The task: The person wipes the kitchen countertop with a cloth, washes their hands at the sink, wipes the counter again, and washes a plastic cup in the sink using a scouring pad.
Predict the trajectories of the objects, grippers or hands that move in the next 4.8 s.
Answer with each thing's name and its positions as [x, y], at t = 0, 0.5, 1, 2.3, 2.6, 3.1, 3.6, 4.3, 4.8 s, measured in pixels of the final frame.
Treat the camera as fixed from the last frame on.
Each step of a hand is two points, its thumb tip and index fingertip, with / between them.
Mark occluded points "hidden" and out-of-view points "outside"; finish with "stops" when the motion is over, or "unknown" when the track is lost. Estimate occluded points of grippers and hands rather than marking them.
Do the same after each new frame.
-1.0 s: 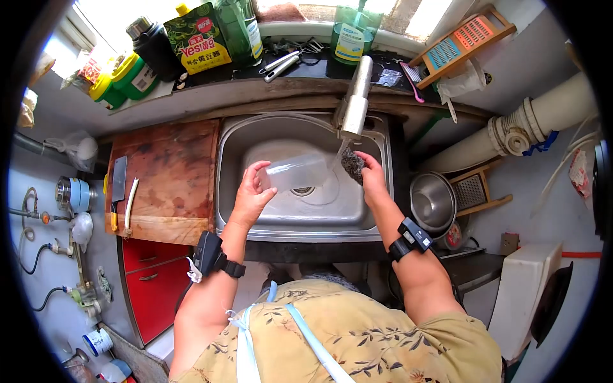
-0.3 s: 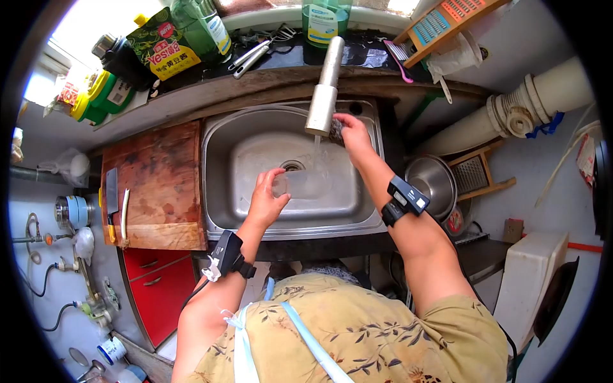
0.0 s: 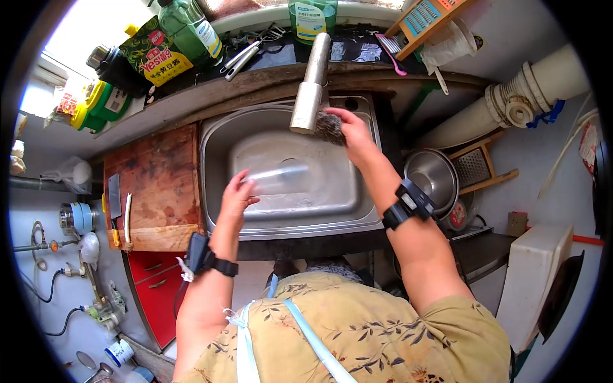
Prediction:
clear plastic cup: [278, 180] [228, 204] [240, 186] [275, 219] [269, 222] [268, 227] [272, 223] [271, 226] [252, 214]
steel wool scouring pad: [329, 127] [335, 187] [353, 162] [255, 215] [247, 214] [250, 211] [249, 214] [252, 214] [261, 237]
left hand: [262, 184]/[256, 172] [215, 187]/[239, 180] [231, 180]/[254, 182] [245, 193]/[261, 206] [238, 192]/[253, 204] [242, 192]/[255, 202] [241, 191]/[250, 207] [242, 195]/[258, 203] [222, 191]/[237, 202]
right hand: [333, 124]/[322, 108] [342, 183]/[336, 176] [363, 162]/[358, 153] [266, 227]/[252, 223] [258, 234]/[241, 215] [255, 237]/[247, 218] [257, 229]/[243, 211] [263, 238]/[249, 216] [277, 239]/[261, 230]

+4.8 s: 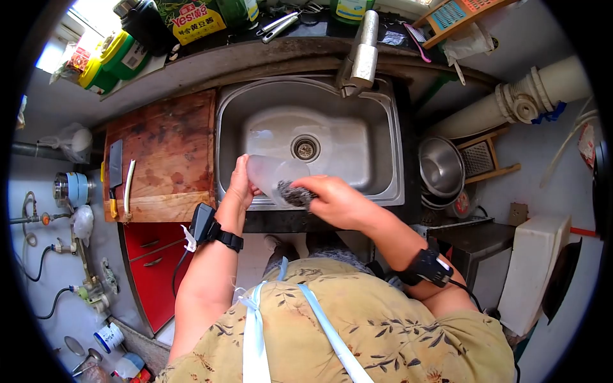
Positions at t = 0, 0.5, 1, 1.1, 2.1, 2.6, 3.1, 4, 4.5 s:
clear plastic cup: [276, 179] [289, 154] [319, 134] [319, 133] [320, 145] [291, 148] [308, 135] [260, 171] [280, 142]
steel wool scouring pad: [296, 194] [375, 127] [359, 99] [359, 101] [359, 89] [359, 135] [328, 167] [345, 173] [386, 128]
left hand: [245, 152]/[260, 166] [268, 139]/[291, 148] [296, 122]/[319, 134] [297, 122]/[320, 133] [313, 135]/[331, 156] [287, 133]/[308, 146] [290, 120]/[281, 115] [253, 172]/[241, 154] [245, 157]/[252, 145]
right hand: [314, 197]/[297, 187] [384, 132]/[384, 108] [363, 103]/[361, 87] [363, 105]/[361, 92] [364, 92]/[362, 80] [365, 139]/[362, 124] [339, 161]/[329, 146] [356, 172]/[350, 164] [395, 121]/[390, 118]

